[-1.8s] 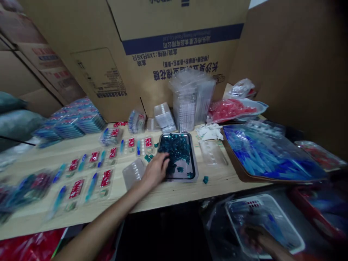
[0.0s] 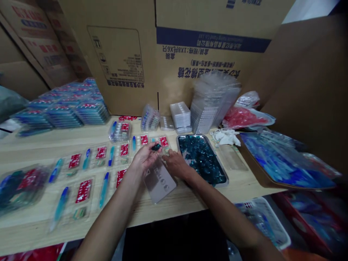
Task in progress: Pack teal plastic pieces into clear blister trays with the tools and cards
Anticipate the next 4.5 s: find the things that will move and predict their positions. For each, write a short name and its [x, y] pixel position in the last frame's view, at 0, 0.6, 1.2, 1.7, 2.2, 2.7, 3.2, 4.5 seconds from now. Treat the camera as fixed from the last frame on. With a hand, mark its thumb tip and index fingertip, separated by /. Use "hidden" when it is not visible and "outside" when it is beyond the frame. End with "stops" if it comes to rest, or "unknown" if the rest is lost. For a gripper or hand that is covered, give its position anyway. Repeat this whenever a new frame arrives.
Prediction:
thin stack of clear blister trays: [159, 181] [159, 181] [159, 181] [159, 181] [150, 179] [167, 169] [168, 171] [225, 144]
left hand: [159, 144]/[159, 143] [190, 149]/[190, 150] [183, 169]/[185, 167] [174, 179]/[178, 176] [133, 180]/[132, 177] [157, 172]/[158, 173] [167, 171]/[166, 169] [143, 176]/[142, 174]
right hand: [166, 163]/[163, 159] [203, 156]/[197, 149] [185, 170]/[182, 171] [176, 179]/[175, 179] [142, 201]/[145, 173] [168, 170]/[165, 157] [168, 175]/[164, 159] [219, 149]/[227, 141]

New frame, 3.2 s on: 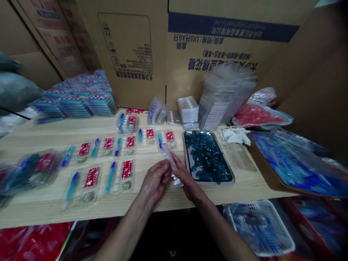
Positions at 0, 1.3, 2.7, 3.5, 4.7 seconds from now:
thin stack of clear blister trays: [172, 164] [233, 142] [236, 150] stops
single clear blister tray: hidden [168, 171] [157, 175] [160, 174] [166, 172]
teal plastic piece: hidden hidden [153, 161] [166, 161] [171, 156]
left hand: [172, 163]/[170, 162] [148, 167]/[147, 166] [154, 161]/[156, 159] [164, 161]/[167, 161] [167, 162]/[172, 163]
right hand: [172, 168]/[169, 153] [226, 146]/[235, 139] [165, 193]/[162, 186] [172, 198]/[165, 190] [198, 179]/[191, 174]

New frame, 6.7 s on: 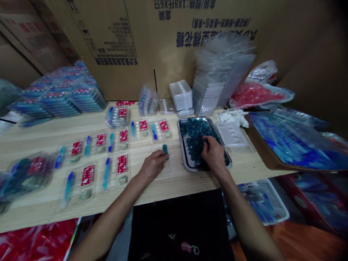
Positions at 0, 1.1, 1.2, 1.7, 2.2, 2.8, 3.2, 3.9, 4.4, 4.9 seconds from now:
teal plastic piece: hidden [161, 154] [159, 156] [161, 156] [163, 155] [161, 158] [160, 160] [163, 162] [165, 163] [156, 160]
left hand: [164, 159]/[170, 157] [164, 153]/[163, 149] [163, 155]/[162, 150] [169, 161]/[173, 161] [164, 155]/[164, 153] [166, 162]/[167, 158] [163, 159]/[163, 157] [162, 158]/[163, 156] [166, 164]/[165, 159] [157, 161]/[159, 158]
right hand: [206, 144]/[202, 138] [182, 169]/[173, 161] [181, 176]/[172, 169] [179, 180]/[171, 175] [179, 177]/[169, 169] [177, 176]/[163, 163] [177, 179]/[169, 167] [173, 185]/[166, 173] [168, 167]/[166, 164] [172, 172]/[166, 169]

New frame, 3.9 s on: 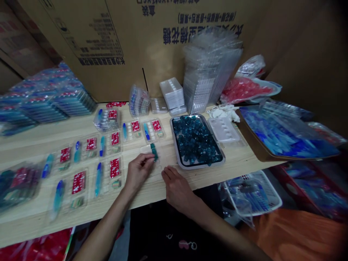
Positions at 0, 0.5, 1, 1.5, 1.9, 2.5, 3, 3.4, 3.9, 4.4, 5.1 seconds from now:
single clear blister tray: [156, 159] [155, 159] [155, 159] [153, 158] [147, 159] [147, 159] [147, 159] [147, 159] [145, 161] [140, 163] [141, 164]
teal plastic piece: [156, 162] [158, 164] [148, 162] hidden hidden hidden hidden [142, 166] stops
teal plastic piece: hidden hidden hidden hidden hidden [175, 151] [160, 164] [148, 176] [142, 171] [144, 168] [143, 179]
left hand: [155, 159]/[157, 156] [158, 165]/[159, 159] [149, 162]/[152, 159] [153, 163]/[158, 162] [164, 160]/[168, 156] [170, 152]/[170, 148] [148, 170]/[153, 170] [146, 177]/[151, 171] [141, 174]/[142, 170] [143, 172]/[145, 165] [140, 177]/[140, 172]
right hand: [168, 185]/[160, 174] [161, 167]/[159, 164] [166, 172]/[160, 170] [171, 175]/[162, 169] [197, 158]/[193, 154] [179, 153]/[176, 150] [167, 180]/[159, 180] [165, 179]/[158, 178] [153, 174]/[147, 170] [147, 171]/[146, 170] [149, 176]/[146, 177]

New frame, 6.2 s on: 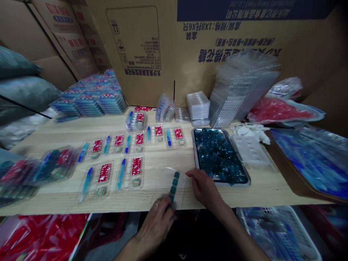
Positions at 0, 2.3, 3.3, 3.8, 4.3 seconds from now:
blister pack with blue pen and red card: [176, 136] [71, 148] [52, 159] stops
left hand: [174, 221]/[176, 211] [95, 157]/[69, 149] [140, 187]/[141, 171] unknown
right hand: [194, 180]/[185, 177] [116, 173]/[111, 156] [182, 131]/[182, 125] [185, 106]/[196, 100] [187, 95]/[198, 90]

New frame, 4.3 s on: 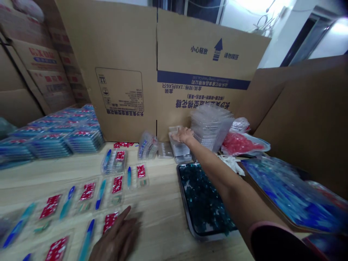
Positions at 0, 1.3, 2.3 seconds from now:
thin stack of clear blister trays: [176, 133] [185, 201] [136, 215]
left hand: [131, 235]/[139, 223] [153, 221]/[149, 219] [144, 225]/[145, 217]
right hand: [172, 135]/[180, 130] [186, 222]/[184, 194] unknown

